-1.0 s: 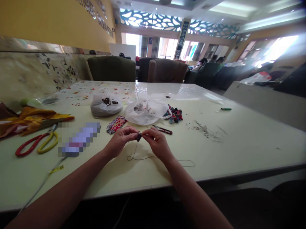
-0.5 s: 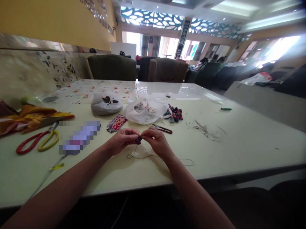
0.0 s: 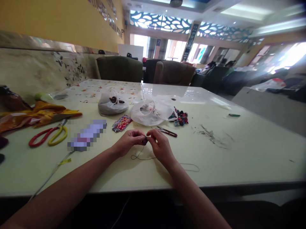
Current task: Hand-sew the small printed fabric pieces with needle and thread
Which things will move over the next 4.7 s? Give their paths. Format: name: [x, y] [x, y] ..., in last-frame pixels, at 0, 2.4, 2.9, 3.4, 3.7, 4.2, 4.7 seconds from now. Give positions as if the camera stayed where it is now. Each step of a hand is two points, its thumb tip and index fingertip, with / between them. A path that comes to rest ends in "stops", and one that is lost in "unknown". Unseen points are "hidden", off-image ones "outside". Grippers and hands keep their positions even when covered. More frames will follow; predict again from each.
small purple printed fabric piece: [144, 141] [138, 130] [141, 133] [142, 133] stops
needle with long thread: [158, 159] hidden [184, 162] stops
left hand: [146, 137]/[145, 138] [138, 126]/[137, 126] [142, 131]/[141, 131] [142, 130]/[141, 131] [143, 131]/[142, 131] stops

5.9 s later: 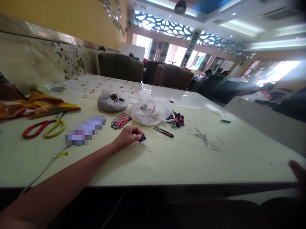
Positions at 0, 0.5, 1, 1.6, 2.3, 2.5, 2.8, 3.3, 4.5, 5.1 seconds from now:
small purple printed fabric piece: [142, 137] [138, 133] [140, 132] [139, 127] [138, 129] [141, 125] [138, 128] stops
left hand: [141, 136]/[141, 136] [137, 133]/[137, 133] [140, 128]/[138, 129] [138, 124]/[137, 126] [129, 118]/[129, 118] [107, 110]/[108, 106] [80, 127]/[85, 122] [123, 128]/[119, 122] [142, 132]/[141, 128] [141, 129]/[140, 129]

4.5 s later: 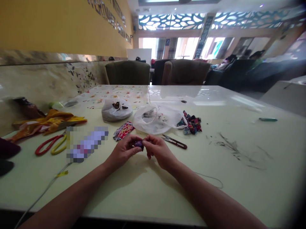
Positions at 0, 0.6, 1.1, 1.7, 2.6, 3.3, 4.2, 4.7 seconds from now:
small purple printed fabric piece: [139, 145] [138, 144] [139, 144] [136, 144] [137, 145] [139, 141] [135, 143] [134, 137]
needle with long thread: [201, 175] [201, 175] [201, 175] [197, 174] [192, 172] [191, 172] [189, 170] [193, 172]
left hand: [141, 148]/[141, 141] [140, 144]/[140, 143] [139, 142]/[139, 143] [137, 140]/[138, 143] [138, 143]/[139, 142] [138, 141]/[141, 137] [138, 141]/[137, 142] [134, 137]/[134, 137]

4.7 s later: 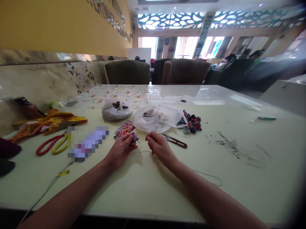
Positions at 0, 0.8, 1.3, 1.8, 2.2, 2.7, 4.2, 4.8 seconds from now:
small purple printed fabric piece: [134, 137] [129, 145] [127, 140] [128, 141] [130, 143] [132, 143] [132, 142] [133, 146]
dark red thread snips: [176, 142] [176, 142] [168, 140] [164, 139] [152, 149] [146, 146] [147, 145] [162, 137]
left hand: [135, 136]/[134, 137] [133, 134]/[136, 136] [129, 132]/[132, 133] [130, 134]/[133, 137] [132, 134]/[138, 134] [133, 136]/[141, 134] [132, 136]/[141, 133] [133, 135]/[141, 137]
right hand: [147, 138]/[147, 142] [156, 136]/[156, 138] [171, 139]/[168, 139] [165, 132]/[163, 133] [144, 139]/[143, 139] [142, 139]/[139, 148] [142, 140]/[142, 146] [156, 136]/[156, 136]

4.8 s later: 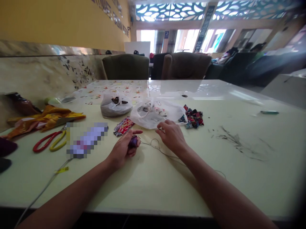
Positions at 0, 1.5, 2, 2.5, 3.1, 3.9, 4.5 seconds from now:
small purple printed fabric piece: [133, 141] [142, 137] [140, 136] [137, 136] [137, 138] [141, 136] [202, 120]
dark red thread snips: [164, 132] [171, 137] stops
left hand: [134, 130]/[142, 132] [144, 139]/[142, 137] [143, 138]/[141, 136] [139, 135]/[137, 136] [140, 135]/[137, 137] [143, 139]/[144, 134] [139, 135]/[138, 133]
right hand: [157, 131]/[158, 131] [143, 140]/[143, 140] [145, 134]/[146, 139] [147, 134]/[148, 139] [147, 135]/[148, 140] [144, 138]/[143, 135] [199, 122]/[199, 124]

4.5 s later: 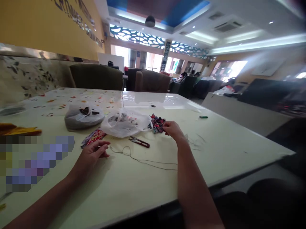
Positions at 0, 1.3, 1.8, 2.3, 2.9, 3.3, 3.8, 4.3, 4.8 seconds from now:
right hand: [161, 128]/[161, 129] [72, 174]/[74, 157] [82, 167]/[87, 159] [87, 169]/[95, 164] [87, 171]/[93, 163] [85, 177]/[91, 165] [88, 176]/[92, 166] [89, 173]/[96, 165] [90, 167]/[97, 160]

